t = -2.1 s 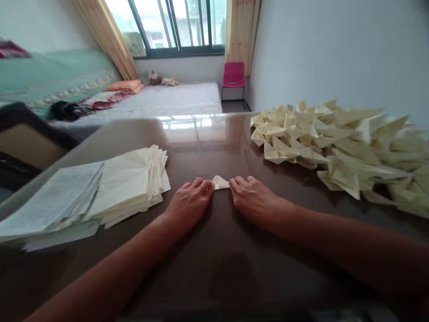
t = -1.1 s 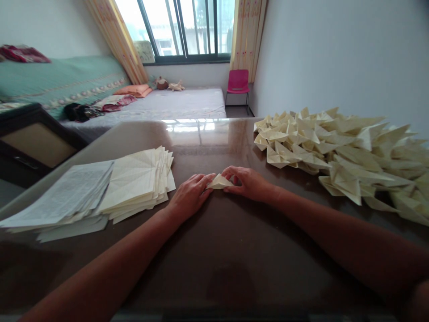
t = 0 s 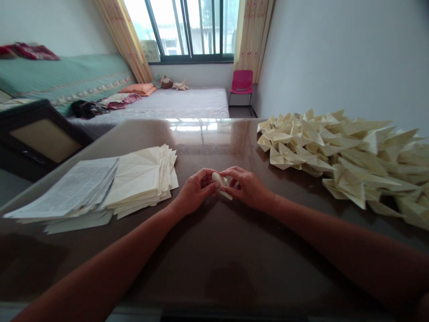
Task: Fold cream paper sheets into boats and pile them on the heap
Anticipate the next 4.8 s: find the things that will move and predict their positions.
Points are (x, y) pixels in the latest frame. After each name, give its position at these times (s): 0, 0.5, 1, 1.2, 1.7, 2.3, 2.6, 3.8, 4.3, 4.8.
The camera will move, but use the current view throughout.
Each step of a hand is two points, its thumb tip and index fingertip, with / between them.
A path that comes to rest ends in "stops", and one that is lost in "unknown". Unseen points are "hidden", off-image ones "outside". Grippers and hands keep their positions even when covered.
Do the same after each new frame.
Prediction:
left hand: (222, 185)/(220, 178) (226, 187)/(219, 181) (223, 189)/(224, 179) (220, 186)/(221, 176) (218, 187)/(219, 186) (217, 193)/(221, 191) (216, 198)/(219, 195) (218, 206)/(225, 197) (223, 201)/(227, 199) (224, 192)/(219, 180)
right hand: (223, 191)/(219, 179) (224, 190)/(218, 184) (226, 187)/(220, 181) (226, 185)/(222, 178) (230, 187)/(228, 185) (231, 194)/(228, 193) (233, 196)/(228, 196) (233, 190)/(220, 185) (227, 190)/(224, 180) (226, 183)/(226, 183)

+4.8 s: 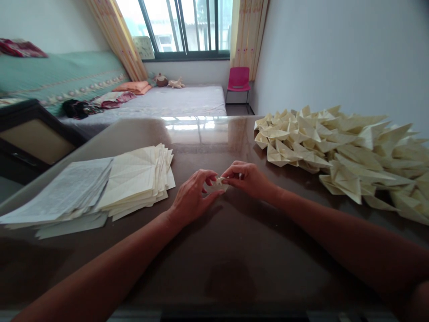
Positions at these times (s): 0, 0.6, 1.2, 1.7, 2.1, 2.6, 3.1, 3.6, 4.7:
cream paper boat: (218, 186) (221, 187) (219, 172) (218, 176) (217, 177) (227, 189) (224, 187) stops
left hand: (221, 191)/(216, 179) (215, 181)/(214, 182) (203, 174)/(200, 177) (213, 187)/(209, 186) (212, 184)/(200, 187) (222, 197)/(221, 198) (220, 190)/(214, 193) (218, 188)/(209, 193) (220, 189)/(218, 193)
right hand: (223, 182)/(223, 181) (226, 180)/(223, 183) (233, 161)/(236, 164) (227, 171)/(230, 172) (229, 171)/(233, 173) (228, 188)/(228, 187) (231, 185)/(229, 188) (227, 191)/(224, 179) (225, 189)/(225, 184)

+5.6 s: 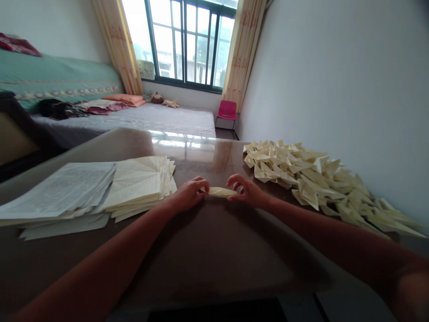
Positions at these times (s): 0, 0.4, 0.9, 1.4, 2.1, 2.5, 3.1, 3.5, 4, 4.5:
cream paper boat: (221, 192) (218, 193) (271, 189) (364, 197) hidden hidden hidden hidden hidden hidden
creased cream paper sheet: (136, 181) (136, 181) (136, 181) (136, 181) (136, 181) (136, 181) (136, 181) (136, 181) (138, 186) (205, 190)
left hand: (205, 195)/(207, 196) (210, 197)/(209, 200) (216, 198)/(222, 193) (220, 196)/(221, 198) (167, 194)/(168, 177) (149, 200)/(148, 180) (146, 202)/(146, 179) (145, 203)/(143, 186) (142, 199)/(143, 191) (200, 209)/(201, 207)
right hand: (228, 202)/(227, 186) (227, 195)/(227, 195) (284, 195)/(280, 196) (380, 201)/(368, 199) (289, 199)/(279, 202) (245, 216)/(240, 223) (238, 227)/(234, 234) (237, 223)/(232, 234) (238, 221)/(232, 232) (236, 216)/(227, 192)

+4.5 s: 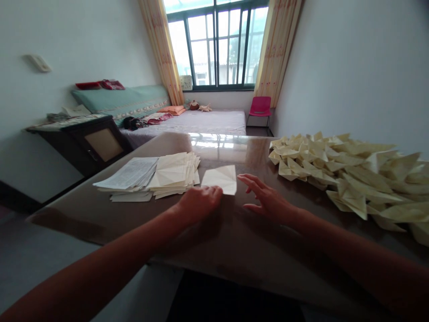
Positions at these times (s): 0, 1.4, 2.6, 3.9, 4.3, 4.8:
creased cream paper sheet: (219, 180) (235, 187) (241, 185) stops
left hand: (214, 196)/(215, 195) (226, 191)/(231, 189) (227, 200)/(235, 197) (234, 196)/(237, 197) (230, 196)/(235, 200) (227, 196)/(233, 198)
right hand: (247, 207)/(238, 183) (248, 187)/(246, 174) (245, 201)/(250, 195) (251, 196)/(247, 197) (254, 185)/(254, 191) (251, 185)/(255, 188)

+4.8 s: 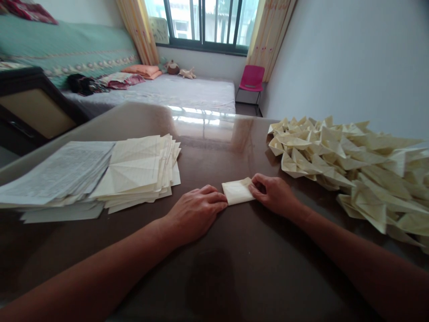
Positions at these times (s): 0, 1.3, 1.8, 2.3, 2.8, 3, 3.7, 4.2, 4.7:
creased cream paper sheet: (238, 191) (242, 189) (241, 190) (235, 180) (237, 174) (233, 178) (239, 185) (242, 193) (238, 190)
left hand: (220, 209)/(228, 209) (238, 224)/(244, 203) (235, 222)/(239, 204) (230, 209)/(222, 200) (230, 207)/(237, 196) (236, 214)/(243, 202) (240, 221)/(240, 214) (234, 220)/(242, 208) (233, 218)/(239, 210)
right hand: (251, 187)/(254, 190) (254, 185)/(250, 175) (260, 214)/(247, 197) (253, 195)/(252, 179) (250, 192)/(243, 177) (251, 194)/(241, 180) (253, 204)/(244, 201) (263, 212)/(255, 207) (251, 193)/(255, 198)

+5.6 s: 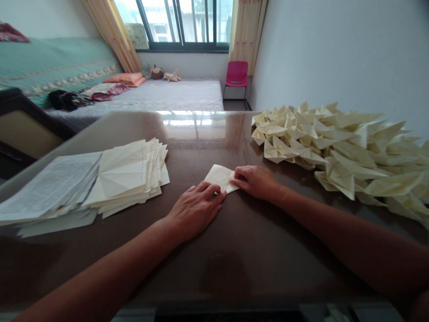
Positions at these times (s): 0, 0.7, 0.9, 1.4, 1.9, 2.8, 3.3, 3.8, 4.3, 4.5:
left hand: (220, 206)/(227, 197) (221, 205)/(228, 196) (221, 204)/(228, 195) (208, 197)/(217, 189) (219, 212)/(225, 209) (216, 191)/(210, 195) (214, 189)/(210, 193) (216, 199)/(219, 197) (220, 209)/(222, 201) (219, 208)/(221, 201)
right hand: (232, 180)/(238, 182) (246, 195)/(244, 195) (240, 192)/(237, 189) (236, 181)/(231, 180) (236, 194)/(227, 198) (232, 202)/(221, 198) (232, 203)/(221, 199) (230, 204)/(222, 198) (228, 216)/(226, 202) (225, 213)/(222, 196)

